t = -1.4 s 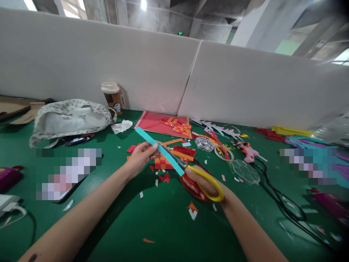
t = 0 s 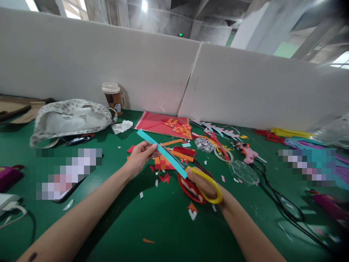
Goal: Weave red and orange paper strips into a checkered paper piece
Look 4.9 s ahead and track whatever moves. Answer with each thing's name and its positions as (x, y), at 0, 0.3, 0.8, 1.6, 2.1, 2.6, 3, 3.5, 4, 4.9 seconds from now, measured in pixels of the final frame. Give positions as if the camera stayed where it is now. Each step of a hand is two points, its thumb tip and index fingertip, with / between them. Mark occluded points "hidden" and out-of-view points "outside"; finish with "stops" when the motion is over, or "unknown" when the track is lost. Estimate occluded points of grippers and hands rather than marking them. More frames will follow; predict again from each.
scissors with yellow and red handles: (190, 175) (189, 176) (189, 176) (188, 175) (188, 174) (188, 174) (189, 175) (190, 171) (196, 159) (186, 167)
wide turquoise paper strip: (161, 151) (163, 153) (163, 153) (163, 152) (164, 153) (166, 152) (166, 151) (150, 139) (174, 151) (170, 148)
left hand: (157, 145)/(157, 147) (158, 147)/(157, 149) (159, 148)/(159, 148) (160, 149)/(158, 150) (159, 149)/(160, 150) (159, 148)/(160, 149) (154, 144)/(157, 145) (141, 136)/(140, 135) (168, 164)/(173, 156) (176, 165)/(175, 164)
right hand: (184, 169)/(189, 188) (186, 166)/(186, 190) (187, 165)/(184, 190) (183, 167)/(184, 189) (183, 167)/(183, 188) (188, 158)/(183, 189) (191, 158)/(187, 192) (187, 160)/(188, 184) (180, 161)/(186, 162) (177, 171)/(179, 162)

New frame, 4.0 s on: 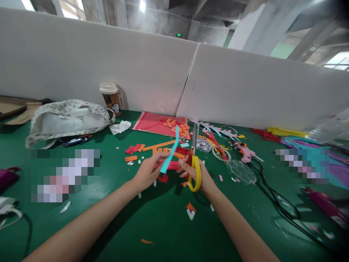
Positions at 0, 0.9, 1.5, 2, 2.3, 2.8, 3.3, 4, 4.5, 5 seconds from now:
scissors with yellow and red handles: (194, 159) (184, 167) (178, 172) (185, 166) stops
wide turquoise paper strip: (172, 151) (168, 148) (160, 147) (140, 137) (143, 139) stops
left hand: (166, 164)/(171, 156) (174, 165)/(173, 165) (170, 163)/(166, 159) (149, 143)/(147, 140) (153, 147)/(151, 144) (156, 151)/(155, 147) stops
right hand: (178, 161)/(184, 162) (175, 171)/(177, 162) (173, 172)/(176, 161) (182, 170)/(186, 162) (181, 172)/(185, 162) (181, 173)/(184, 162) (181, 173)/(185, 163) (181, 171)/(187, 163) stops

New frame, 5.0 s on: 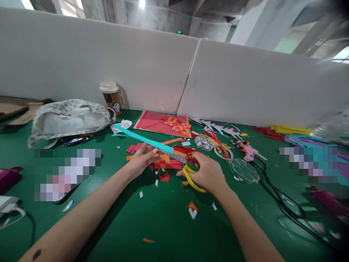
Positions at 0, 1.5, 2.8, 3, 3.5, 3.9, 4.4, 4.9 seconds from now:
scissors with yellow and red handles: (186, 164) (190, 171) (188, 172) stops
wide turquoise paper strip: (145, 139) (149, 139) (150, 141) (150, 141) (151, 143) (152, 142) (154, 145) (154, 145)
left hand: (157, 150)/(156, 147) (158, 146)/(159, 149) (158, 148)/(157, 156) (158, 148)/(157, 156) (159, 150)/(158, 157) (159, 147)/(158, 154) (160, 150)/(159, 157) (160, 149)/(159, 157)
right hand: (182, 170)/(190, 162) (183, 168)/(188, 181) (183, 167)/(188, 187) stops

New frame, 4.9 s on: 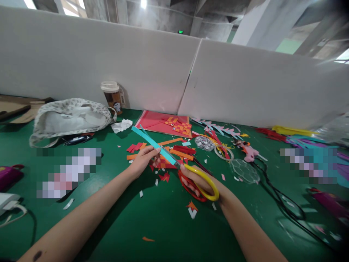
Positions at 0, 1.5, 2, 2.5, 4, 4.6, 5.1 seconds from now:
wide turquoise paper strip: (155, 145) (157, 147) (157, 148) (157, 149) (160, 150) stops
left hand: (161, 149)/(159, 157) (160, 150)/(159, 157) (161, 150)/(157, 160) (161, 150)/(158, 157) (162, 150)/(159, 158) (162, 153)/(156, 163) (164, 154)/(155, 164)

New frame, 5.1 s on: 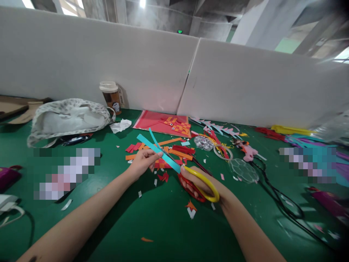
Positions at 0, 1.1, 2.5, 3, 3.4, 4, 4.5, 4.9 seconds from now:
scissors with yellow and red handles: (188, 173) (196, 160) (195, 162) (195, 162) (195, 162) (195, 162) (189, 167) (188, 161)
wide turquoise paper strip: (160, 152) (158, 152) (155, 148) (157, 138) (146, 142) (143, 141) (149, 141) (147, 141)
thin turquoise paper offcut: hidden (164, 150) (155, 153) (161, 156) stops
left hand: (162, 154)/(154, 164) (157, 150)/(150, 161) (147, 141)/(151, 147) (151, 144)/(150, 149) (159, 150)/(156, 154) (145, 139)/(146, 146) (152, 143)/(151, 148) (150, 142)/(146, 149)
right hand: (179, 169)/(186, 187) (187, 155)/(193, 169) (168, 156)/(161, 149) (164, 147)/(163, 145) (159, 151)/(159, 154) (163, 148)/(163, 151) (180, 147)/(179, 150) (198, 171)/(197, 164)

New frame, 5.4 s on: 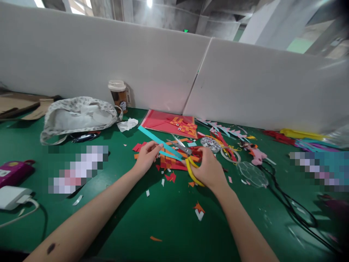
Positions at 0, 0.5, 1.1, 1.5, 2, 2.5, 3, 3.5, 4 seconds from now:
scissors with yellow and red handles: (190, 159) (184, 163) (185, 164) (186, 164) (186, 163) (189, 161) (186, 164) stops
left hand: (164, 145)/(161, 151) (166, 149)/(166, 153) (167, 148)/(166, 153) (168, 149)/(167, 153) (169, 150)/(168, 154) (169, 151)/(166, 157) (169, 151)/(167, 156) stops
right hand: (190, 159)/(198, 152) (183, 165)/(190, 156) (183, 165)/(190, 157) (184, 166)/(192, 160) (184, 166)/(193, 161) (188, 164)/(195, 159) (186, 168)/(191, 159) (184, 168)/(192, 161) (184, 167)/(193, 162)

